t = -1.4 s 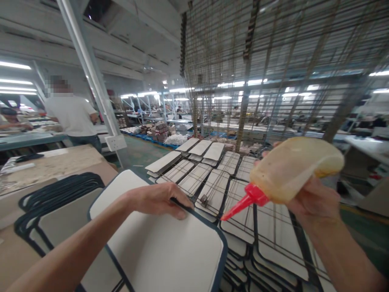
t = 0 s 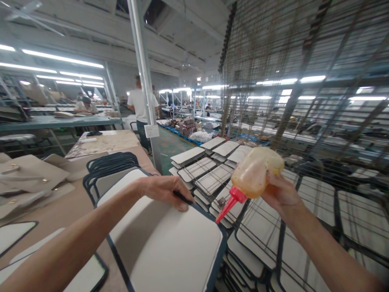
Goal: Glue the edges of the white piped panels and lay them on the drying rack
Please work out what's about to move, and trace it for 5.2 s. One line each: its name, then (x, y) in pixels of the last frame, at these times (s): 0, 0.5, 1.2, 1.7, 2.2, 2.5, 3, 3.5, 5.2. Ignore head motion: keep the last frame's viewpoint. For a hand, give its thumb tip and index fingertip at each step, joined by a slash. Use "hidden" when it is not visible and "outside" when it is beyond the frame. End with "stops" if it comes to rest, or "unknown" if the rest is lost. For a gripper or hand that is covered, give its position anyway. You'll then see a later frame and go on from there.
glue bottle with red nozzle: (254, 174) (251, 174) (271, 188) (267, 195) (277, 199) (269, 194) (246, 188) (230, 191) (247, 209)
white panel with dark piping: (164, 239) (157, 236) (155, 226) (151, 220) (154, 214) (161, 215) (164, 217) (159, 219) (174, 197)
left hand: (191, 213)/(198, 217) (184, 212)/(186, 216) (177, 189)/(179, 198) (171, 185)/(174, 194) (170, 179)/(173, 184) (172, 179)/(172, 181) (168, 179)/(166, 181) (162, 178)/(160, 181) (170, 164)/(171, 166)
right hand: (266, 173)/(262, 161) (261, 175)/(259, 157) (275, 192)/(274, 166) (273, 199)/(268, 172) (274, 203)/(276, 185) (269, 197)/(287, 178) (247, 189)/(259, 174) (231, 194)/(241, 175) (253, 214)/(250, 192)

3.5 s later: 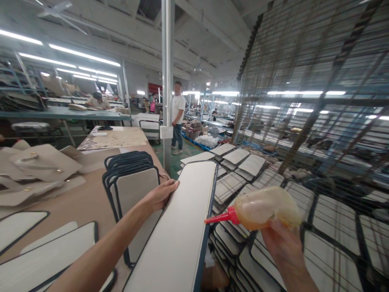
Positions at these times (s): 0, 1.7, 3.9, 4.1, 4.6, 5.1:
glue bottle with red nozzle: (264, 208) (282, 230) (272, 225) (273, 217) (259, 223) (319, 215)
white panel with dark piping: (179, 227) (190, 204) (234, 194) (241, 194) (215, 201) (204, 209)
left hand: (183, 183)/(180, 186) (188, 169)/(189, 171) (212, 197)/(217, 190) (216, 219)/(217, 210) (218, 177)/(219, 170) unknown
right hand: (270, 213)/(275, 191) (293, 238)/(282, 210) (289, 228)/(278, 219) (289, 221)/(278, 213) (277, 222)/(260, 211) (338, 219)/(317, 208)

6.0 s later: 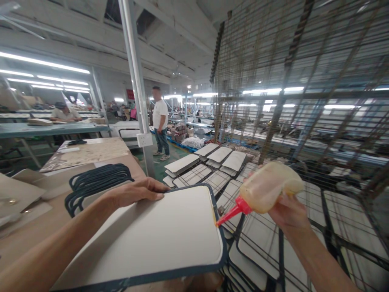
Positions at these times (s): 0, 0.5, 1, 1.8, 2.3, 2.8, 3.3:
glue bottle with red nozzle: (269, 187) (278, 196) (286, 201) (271, 202) (249, 204) (240, 210) (233, 221)
white panel with dark piping: (158, 237) (158, 232) (161, 225) (167, 221) (165, 221) (164, 217) (169, 206)
left hand: (167, 198)/(176, 202) (167, 197)/(175, 200) (166, 197)/(174, 195) (170, 196)/(175, 194) (168, 192)/(173, 189) (168, 185)/(170, 185) (170, 178)/(171, 177)
right hand: (277, 191)/(271, 173) (290, 201)/(279, 178) (293, 205)/(297, 187) (272, 202)/(278, 199) (249, 205)/(257, 196) (239, 211)/(248, 198) (229, 223)/(244, 203)

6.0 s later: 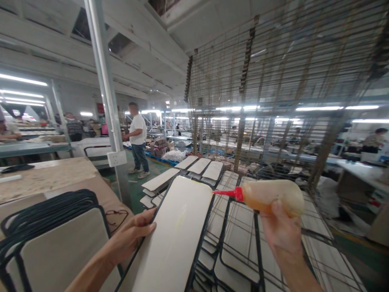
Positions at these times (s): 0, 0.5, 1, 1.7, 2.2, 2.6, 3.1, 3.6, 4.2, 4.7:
glue bottle with red nozzle: (270, 197) (241, 205) (222, 229) (210, 236) (216, 220) (231, 218) (270, 202) (273, 207) (338, 225) (330, 230)
white panel with dark piping: (174, 239) (167, 234) (163, 228) (167, 227) (179, 228) (192, 230) (222, 231) (219, 200) (246, 217) hidden
left hand: (159, 225)/(172, 209) (154, 224)/(164, 204) (151, 217)/(160, 198) (157, 211)/(163, 196) (170, 211)/(174, 197) (183, 213)/(187, 202) (210, 213)/(211, 204) (213, 189)/(213, 185) (236, 208)/(236, 199) unknown
right hand: (273, 196)/(278, 189) (244, 203)/(248, 197) (223, 231)/(226, 212) (213, 239)/(220, 217) (220, 219)/(226, 204) (236, 219)/(240, 205) (273, 201)/(274, 195) (278, 205)/(276, 202) (348, 227)/(334, 217) (344, 233)/(325, 222)

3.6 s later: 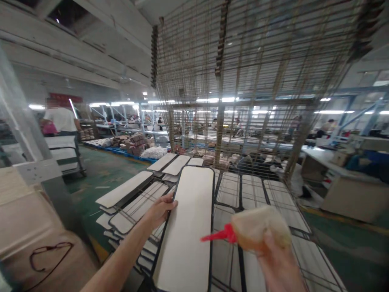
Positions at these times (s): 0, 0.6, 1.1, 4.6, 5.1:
glue bottle with red nozzle: (258, 230) (331, 239) (320, 242) hidden hidden
white panel with dark piping: (190, 221) (227, 227) hidden (208, 175) (208, 175)
left hand: (182, 206)/(183, 198) (216, 217)/(215, 205) unknown
right hand: (265, 229)/(262, 218) (344, 242)/(324, 227) (336, 247)/(313, 231) unknown

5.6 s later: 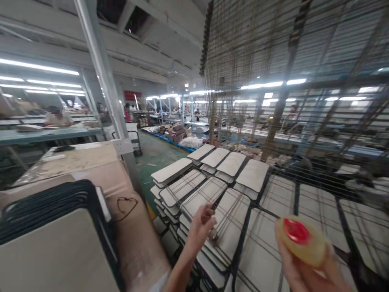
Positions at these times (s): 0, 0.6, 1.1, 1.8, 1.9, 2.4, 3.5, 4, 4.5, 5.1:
glue bottle with red nozzle: (302, 241) (211, 234) (182, 224) (184, 241) (191, 246) (214, 258) (209, 273) (208, 283) (221, 278) (209, 260)
white panel with dark piping: (52, 260) (52, 260) outside hidden hidden hidden hidden hidden outside outside
left hand: (215, 220)/(211, 208) (28, 251)/(9, 238) (20, 290)/(10, 267) outside outside outside outside outside (65, 266)/(94, 251) (86, 242)/(91, 237)
right hand: (289, 245)/(275, 234) (222, 230)/(207, 224) (190, 220)/(181, 213) (187, 238)/(195, 209) (196, 247)/(204, 212) (223, 267)/(224, 227) outside/(211, 219) outside/(211, 224) outside/(234, 226) (207, 270)/(225, 227)

